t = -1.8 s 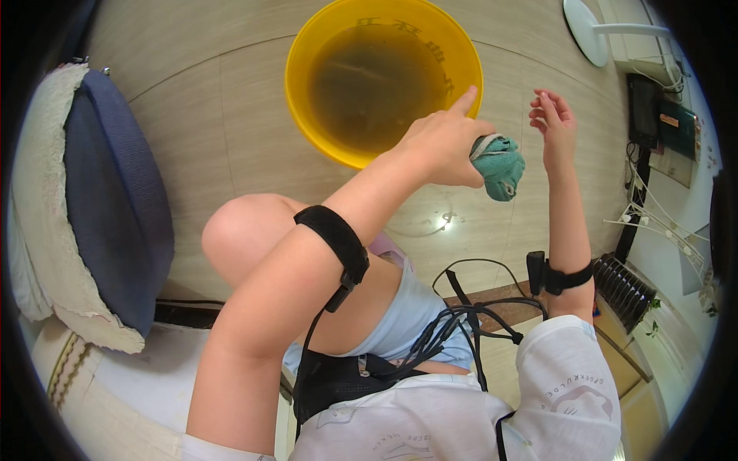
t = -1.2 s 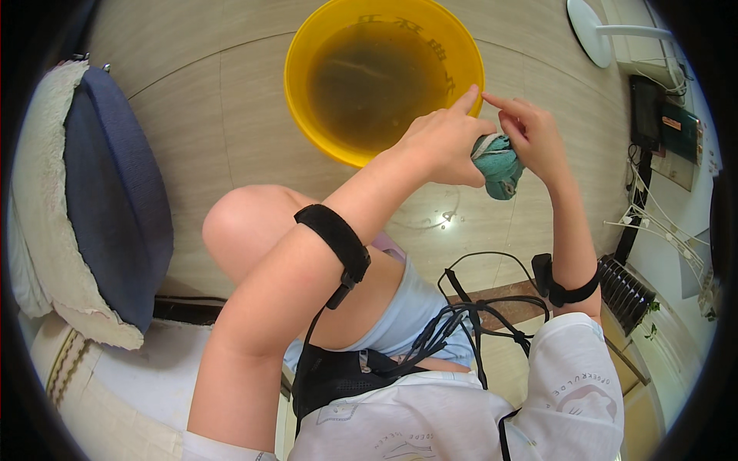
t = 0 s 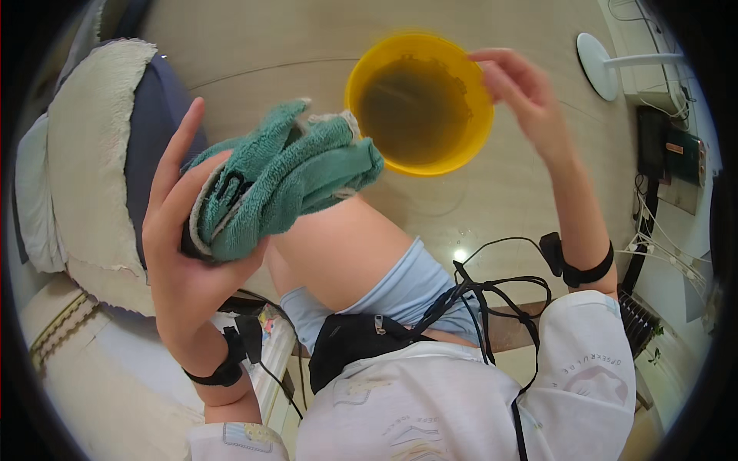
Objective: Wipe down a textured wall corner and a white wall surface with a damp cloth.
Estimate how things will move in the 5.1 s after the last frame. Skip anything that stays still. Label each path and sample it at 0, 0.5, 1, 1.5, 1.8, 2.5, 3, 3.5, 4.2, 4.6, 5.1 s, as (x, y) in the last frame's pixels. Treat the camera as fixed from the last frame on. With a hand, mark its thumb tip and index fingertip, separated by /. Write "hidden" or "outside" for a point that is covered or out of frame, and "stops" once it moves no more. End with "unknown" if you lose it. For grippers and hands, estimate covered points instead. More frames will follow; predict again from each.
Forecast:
green cleaning cloth: (277, 179) (123, 314) (197, 417) (206, 373) (223, 386) (209, 370) (206, 368) (192, 349) (161, 289) (160, 291) (161, 303)
left hand: (255, 235)/(241, 158) (177, 357)/(83, 339) outside outside outside unknown
right hand: (496, 69)/(481, 52) (108, 262)/(115, 266) (203, 432)/(157, 387) (182, 378)/(185, 359) (187, 393)/(191, 380) (184, 377)/(183, 362) (173, 380)/(159, 360) (170, 359)/(159, 340) (144, 303)/(137, 256) (141, 303)/(129, 261) (127, 291)/(131, 295)

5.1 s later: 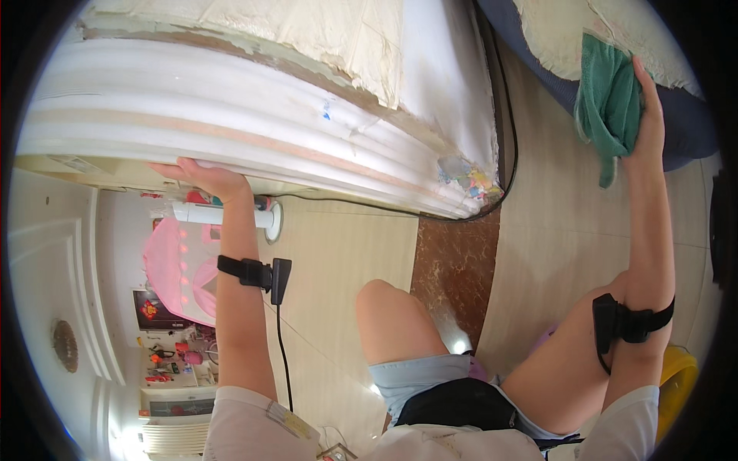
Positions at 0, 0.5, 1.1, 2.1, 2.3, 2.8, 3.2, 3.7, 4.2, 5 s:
green cleaning cloth: (607, 101) (533, 85) (552, 125) (587, 111) (581, 129) (535, 83) outside (317, 62) (254, 1) outside
left hand: (180, 155)/(149, 156) (183, 160)/(152, 168) (233, 156)/(167, 150) (299, 126)/(292, 96) (300, 123)/(295, 93) (300, 126)/(302, 103) (306, 126)/(312, 111) (310, 124)/(311, 116) (306, 123)/(305, 117) (303, 121)/(307, 115)
right hand: (634, 65)/(614, 56) (551, 39)/(549, 51) (547, 65)/(557, 85) (601, 54)/(597, 37) (594, 34)/(597, 28) (521, 13)/(529, 7) unknown

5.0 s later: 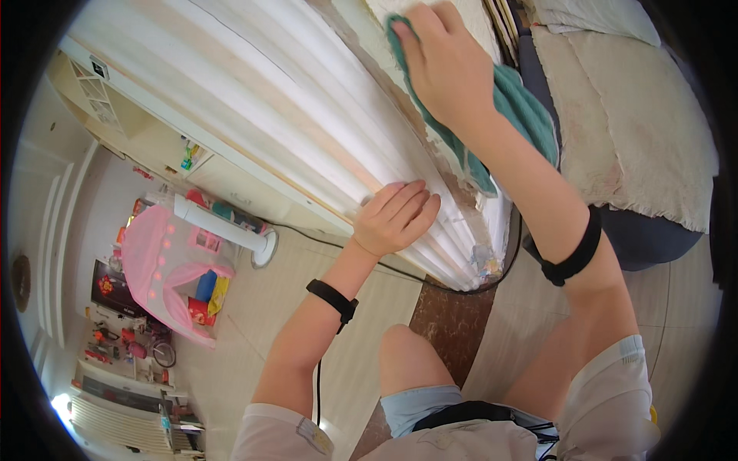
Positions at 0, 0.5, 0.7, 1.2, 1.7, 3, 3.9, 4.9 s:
green cleaning cloth: (507, 115) (502, 79) (503, 109) (514, 213) (498, 177) (522, 180) (530, 191) (519, 193)
right hand: (396, 33)/(412, 31) outside (401, 57)/(416, 51) (526, 152)/(521, 151) (492, 175)/(495, 147) (465, 146)/(452, 118) (469, 160)/(457, 126) (461, 146)/(447, 110)

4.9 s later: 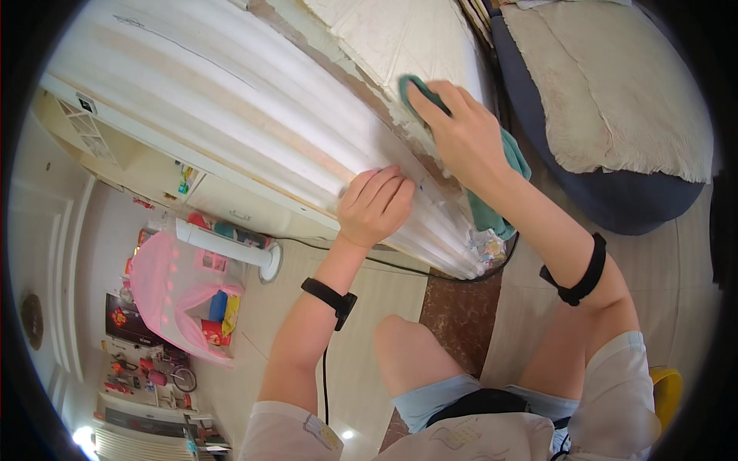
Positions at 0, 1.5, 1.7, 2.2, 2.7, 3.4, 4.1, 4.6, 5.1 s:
green cleaning cloth: (502, 161) (492, 171) (498, 182) outside hidden hidden outside outside outside
left hand: (398, 190)/(409, 179) (397, 190)/(409, 180) (404, 192)/(412, 187) (379, 260)/(409, 214) unknown
right hand: (436, 123)/(414, 89) (430, 69)/(423, 56) (470, 120)/(454, 108) unknown

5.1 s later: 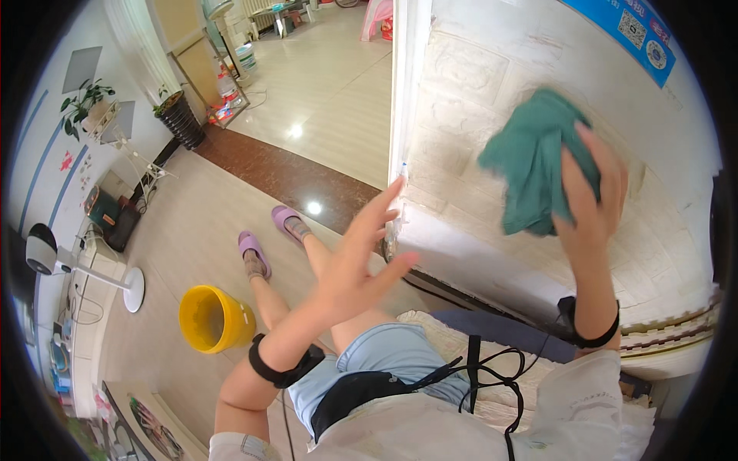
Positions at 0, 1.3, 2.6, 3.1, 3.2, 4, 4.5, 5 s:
green cleaning cloth: (540, 159) (483, 164) (493, 150) (496, 163) (491, 178) (465, 181) (501, 175) (508, 154)
left hand: (408, 255)/(400, 183) (320, 307)/(314, 252) (329, 312)/(336, 266) (358, 299)/(367, 255) (388, 292)/(396, 246) (454, 219)/(433, 174) (484, 183)/(498, 154) (496, 154)/(506, 119)
right hand: (544, 172)/(543, 153) (505, 159)/(488, 141) (495, 150)/(497, 78) (498, 162)/(508, 92) (492, 176)/(505, 106) (496, 220)/(512, 179) (516, 194)/(517, 184) (525, 169)/(530, 150)

